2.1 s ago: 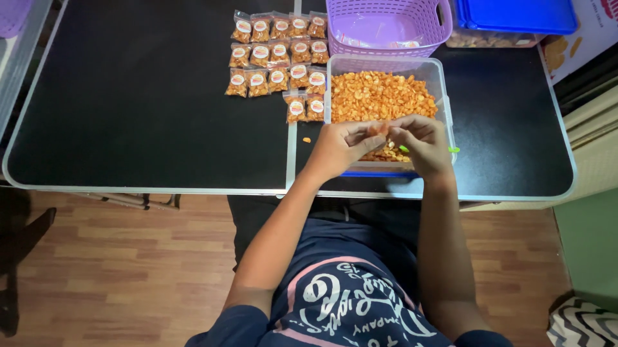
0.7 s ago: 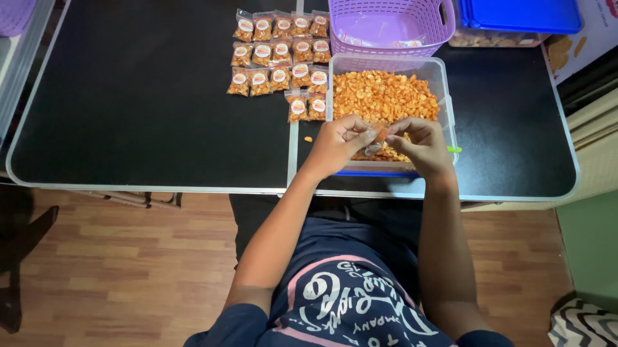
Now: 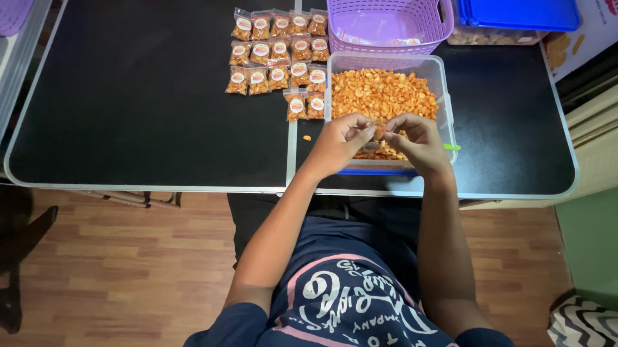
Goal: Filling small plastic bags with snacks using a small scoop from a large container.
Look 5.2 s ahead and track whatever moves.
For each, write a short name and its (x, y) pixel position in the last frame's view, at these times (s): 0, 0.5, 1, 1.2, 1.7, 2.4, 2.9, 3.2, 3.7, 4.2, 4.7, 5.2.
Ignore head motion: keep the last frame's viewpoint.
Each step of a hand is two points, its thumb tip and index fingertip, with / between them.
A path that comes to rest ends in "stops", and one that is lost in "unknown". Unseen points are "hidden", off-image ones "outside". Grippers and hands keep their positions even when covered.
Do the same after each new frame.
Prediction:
small labeled snack bag: (378, 134) (379, 136) (378, 139) (374, 140) (373, 134) (374, 134) (378, 134) (380, 136) (374, 140) (373, 137) (368, 135) (278, 101)
left hand: (376, 129)/(379, 127) (381, 134)/(382, 133) (380, 140)/(383, 135) (374, 136)/(377, 127) (376, 123)/(380, 120) (382, 135)/(381, 123) (379, 135)/(379, 129) (380, 134)/(378, 128) (381, 132)/(382, 128) (380, 151)/(384, 116) (380, 147)/(381, 114) (288, 100)/(277, 88)
right hand: (380, 135)/(384, 128) (380, 134)/(383, 131) (377, 135)/(383, 130) (374, 139)/(380, 133) (375, 134)/(381, 131) (376, 134)/(380, 130) (377, 139)/(381, 130) (376, 138)/(381, 133) (377, 137)/(383, 134) (377, 136)/(383, 121) (374, 131)/(382, 120) (293, 228)/(293, 221)

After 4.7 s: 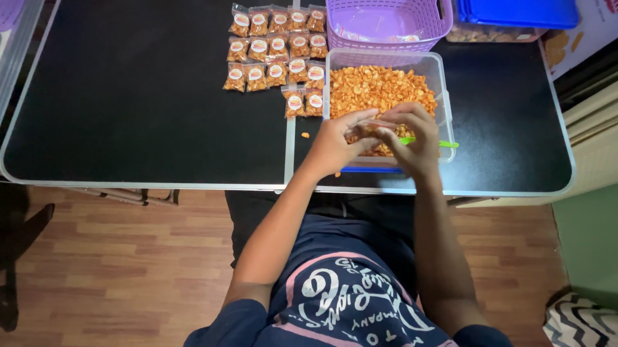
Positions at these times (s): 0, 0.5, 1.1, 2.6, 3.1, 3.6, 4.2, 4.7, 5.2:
small labeled snack bag: (367, 131) (276, 97) (266, 98) (271, 102) stops
small clear zip bag with round label: hidden hidden hidden hidden hidden hidden (420, 50) (396, 54) (356, 146)
left hand: (379, 144)/(380, 111) (286, 97)/(276, 84) (273, 98)/(257, 88) (297, 132)/(294, 117) (291, 130)/(286, 120) (296, 139)/(295, 126) (303, 144)/(300, 131) (298, 140)/(297, 128) (352, 147)/(356, 139)
right hand: (373, 128)/(381, 117) (292, 225)/(291, 218) (273, 192)/(288, 187) unknown

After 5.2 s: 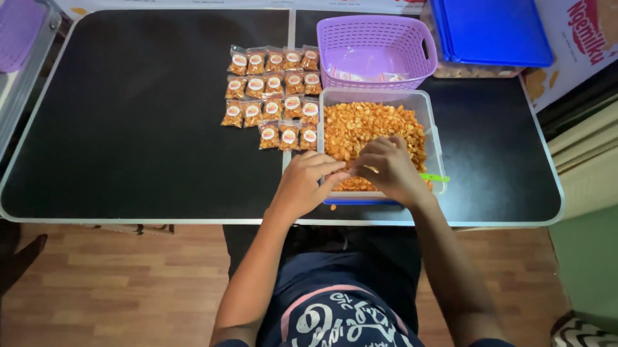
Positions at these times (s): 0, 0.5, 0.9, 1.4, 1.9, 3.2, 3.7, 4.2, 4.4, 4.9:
small clear zip bag with round label: (350, 172) (354, 159) (368, 147) (363, 151) (358, 145) (365, 151) (362, 154) stops
left hand: (345, 173)/(349, 165) (349, 161)/(353, 158) (361, 153)/(359, 150) (361, 157)/(358, 154) (355, 158)/(356, 153) (367, 165)/(377, 129) (363, 171)/(370, 142) stops
right hand: (352, 172)/(357, 169) (354, 158)/(373, 162) (362, 158)/(371, 164) (355, 174)/(371, 172) (360, 167)/(364, 168) (378, 155)/(379, 169) (375, 159)/(383, 157) (366, 160)/(372, 166) (367, 164)/(370, 158) (366, 166)/(371, 154)

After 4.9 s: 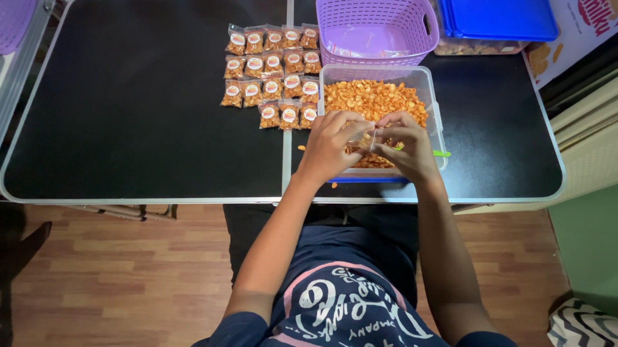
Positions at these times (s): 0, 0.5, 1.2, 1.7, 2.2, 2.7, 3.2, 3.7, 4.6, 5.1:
small clear zip bag with round label: (363, 140) (363, 141) (359, 139) (357, 142) (353, 141) (361, 151) (359, 150) (356, 150) (350, 148) (347, 144)
left hand: (364, 150)/(371, 127) (361, 146)/(368, 131) (358, 146)/(359, 128) (345, 127)/(339, 132) (340, 124)/(332, 131) (365, 169)/(371, 138) (366, 164)/(365, 138) (361, 160)/(363, 136) (362, 167)/(362, 129) (357, 156)/(358, 127)
right hand: (368, 147)/(372, 135) (368, 149)/(373, 135) (367, 151)/(372, 135) (366, 152)/(371, 139) (364, 152)/(370, 138) (363, 159)/(368, 145) (365, 158)/(370, 149) (368, 156)/(366, 156) (363, 157)/(363, 156) (366, 151)/(362, 143)

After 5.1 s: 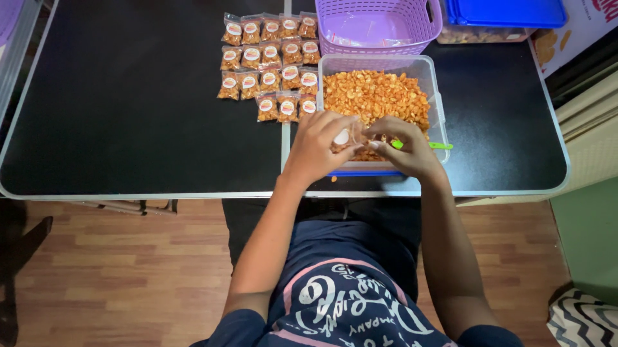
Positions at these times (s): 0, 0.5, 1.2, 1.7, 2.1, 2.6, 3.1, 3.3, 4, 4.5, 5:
small clear zip bag with round label: (347, 137) (304, 133) (312, 153) (311, 153) (310, 154) (311, 155) (310, 154) (311, 154) (311, 159) stops
small green plastic scoop: (422, 146) (422, 146) (430, 142) (407, 148) (388, 145) (379, 144) (377, 143) (379, 140) (358, 141) (331, 152) (317, 156)
left hand: (357, 149)/(358, 119) (322, 132)/(308, 110) (332, 159)/(318, 131) (329, 157)/(318, 132) (330, 158)/(319, 133) (330, 158)/(318, 133) (330, 158)/(318, 132) (330, 158)/(318, 132) (334, 161)/(319, 133) (333, 162)/(320, 135) (330, 163)/(319, 138)
right hand: (367, 144)/(363, 136) (399, 130)/(401, 120) (446, 138)/(453, 130) (428, 136)/(430, 129) (405, 136)/(406, 131) (397, 136)/(394, 133) (392, 135)/(388, 133) (400, 132)/(396, 129) (382, 131)/(379, 128) (345, 149)/(339, 143) (341, 155)/(329, 155)

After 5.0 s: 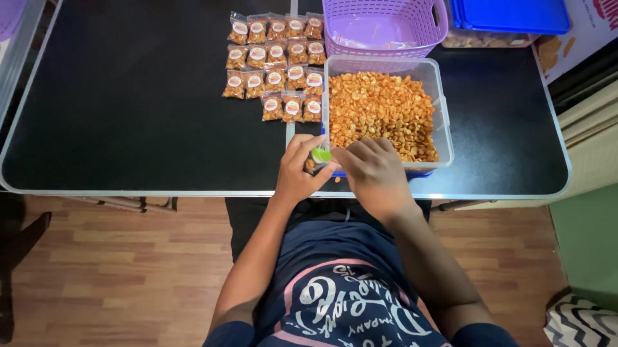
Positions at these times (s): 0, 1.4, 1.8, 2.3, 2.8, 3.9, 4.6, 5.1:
small green plastic scoop: (323, 155) (401, 145) (396, 143) (386, 142) (389, 142) (393, 140) (349, 144) (328, 151)
right hand: (347, 155)/(334, 155) (415, 137)/(413, 136) (414, 135)/(412, 135) (398, 135)/(400, 134) (401, 134)/(403, 136) (412, 136)/(411, 133) (369, 139)/(368, 137) (338, 147)/(337, 146)

